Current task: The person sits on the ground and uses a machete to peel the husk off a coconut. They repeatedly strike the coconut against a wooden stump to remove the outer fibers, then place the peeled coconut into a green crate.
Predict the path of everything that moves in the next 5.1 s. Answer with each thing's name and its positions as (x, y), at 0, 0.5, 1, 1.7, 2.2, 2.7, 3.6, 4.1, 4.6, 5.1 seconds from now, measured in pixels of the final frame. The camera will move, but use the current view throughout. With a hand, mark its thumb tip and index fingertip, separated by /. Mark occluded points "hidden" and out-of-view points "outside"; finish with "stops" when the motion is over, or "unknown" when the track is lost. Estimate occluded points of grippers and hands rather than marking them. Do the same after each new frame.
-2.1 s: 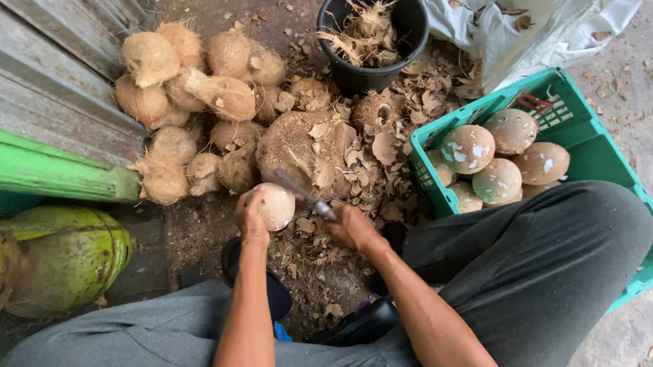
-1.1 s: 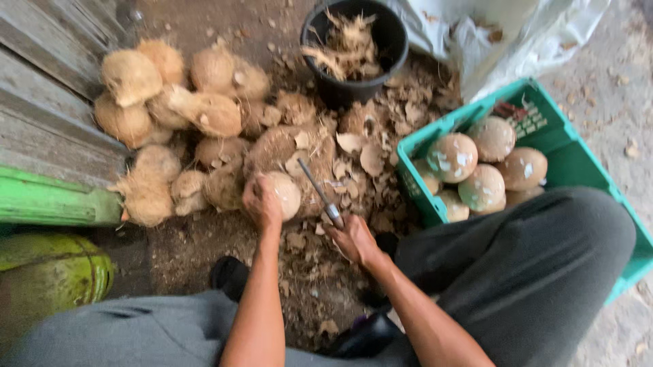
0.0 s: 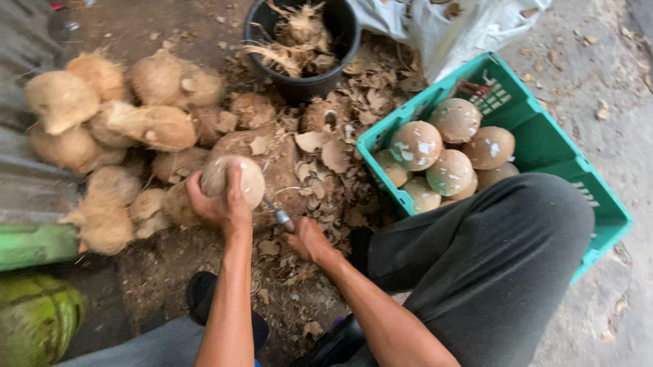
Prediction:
hatchet-like machete with wooden handle: (280, 214) (255, 219) (279, 225) (313, 235) (317, 240) (320, 254) (302, 251) (285, 195) (322, 147) (317, 163)
smooth pale peeled coconut: (234, 183) (469, 166) hidden hidden hidden hidden hidden hidden hidden hidden
small tufted husked coconut: (105, 227) (105, 227) (105, 227) (123, 237) (122, 241) (99, 220) stops
large pale husked coconut: (61, 100) (61, 100) (61, 100) (61, 100) (61, 100) (76, 105) (66, 139) stops
coconut with long pointed husk tuft: (160, 127) (160, 127) (160, 127) (160, 127) (160, 127) (160, 127) (170, 129) (178, 158) (238, 193) (242, 194)
left hand: (235, 164)/(208, 170) (475, 142)/(429, 137) (266, 146)/(257, 146) (133, 223)/(131, 233) (153, 236)/(94, 268) (113, 100)/(24, 82) (206, 160)/(172, 111) (203, 164)/(180, 144) (234, 171)/(227, 172) (237, 186)/(230, 187)
right hand: (285, 235)/(293, 238) (257, 247)/(269, 250) (282, 237)/(295, 242) (307, 252)/(319, 260) (309, 258)/(320, 270) (312, 269)/(315, 274) (301, 266)/(305, 268) (278, 211)/(295, 214) (314, 184)/(319, 184) (304, 204)/(311, 217)

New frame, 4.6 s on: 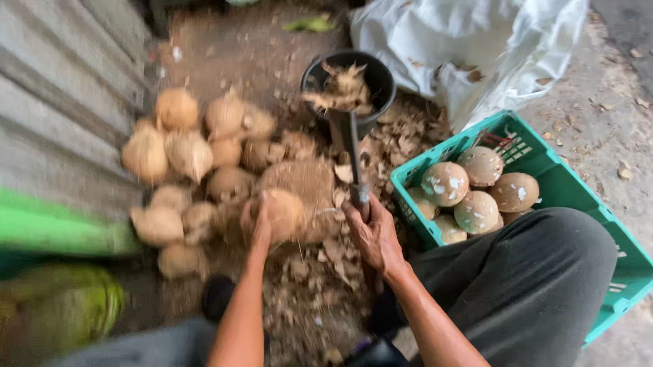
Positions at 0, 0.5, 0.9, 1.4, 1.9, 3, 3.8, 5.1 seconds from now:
hatchet-like machete with wooden handle: (357, 178) (350, 194) (330, 209) (331, 212) (324, 230) (343, 204) (323, 232) (342, 189)
coconut with long pointed husk tuft: (276, 214) (279, 216) (272, 214) (279, 221) (288, 218) (289, 216) (281, 218) (274, 227)
left hand: (273, 196)/(265, 198) (272, 211)/(265, 212) (266, 200)/(255, 198) (280, 204)/(265, 198) (276, 199)/(260, 204) (278, 205)/(273, 199) (269, 193)/(262, 198) (262, 208)/(261, 208)
right hand: (347, 210)/(351, 212) (335, 230)/(340, 243) (330, 236)/(326, 245) (320, 234)/(334, 243) (319, 250)/(329, 262) (333, 234)/(335, 242) (318, 252)/(331, 261) (330, 209)/(340, 219)

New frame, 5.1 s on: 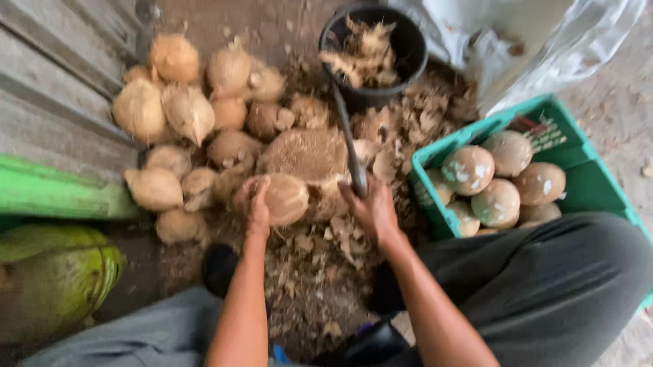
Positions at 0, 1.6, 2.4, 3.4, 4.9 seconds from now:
hatchet-like machete with wooden handle: (353, 163) (331, 167) (336, 162) (339, 196) (336, 203)
coconut with long pointed husk tuft: (279, 199) (271, 197) (285, 194) (288, 192) (295, 192)
piece of coconut husk: (326, 199) (406, 66) (371, 48) stops
left hand: (265, 175)/(263, 175) (294, 189)/(257, 175) (275, 169)/(273, 172) (280, 163)/(279, 167) (282, 165)/(285, 174)
right hand: (339, 184)/(349, 195) (409, 77)/(416, 52) (340, 201)/(348, 186) (334, 218)/(346, 233) (334, 228)/(334, 235)

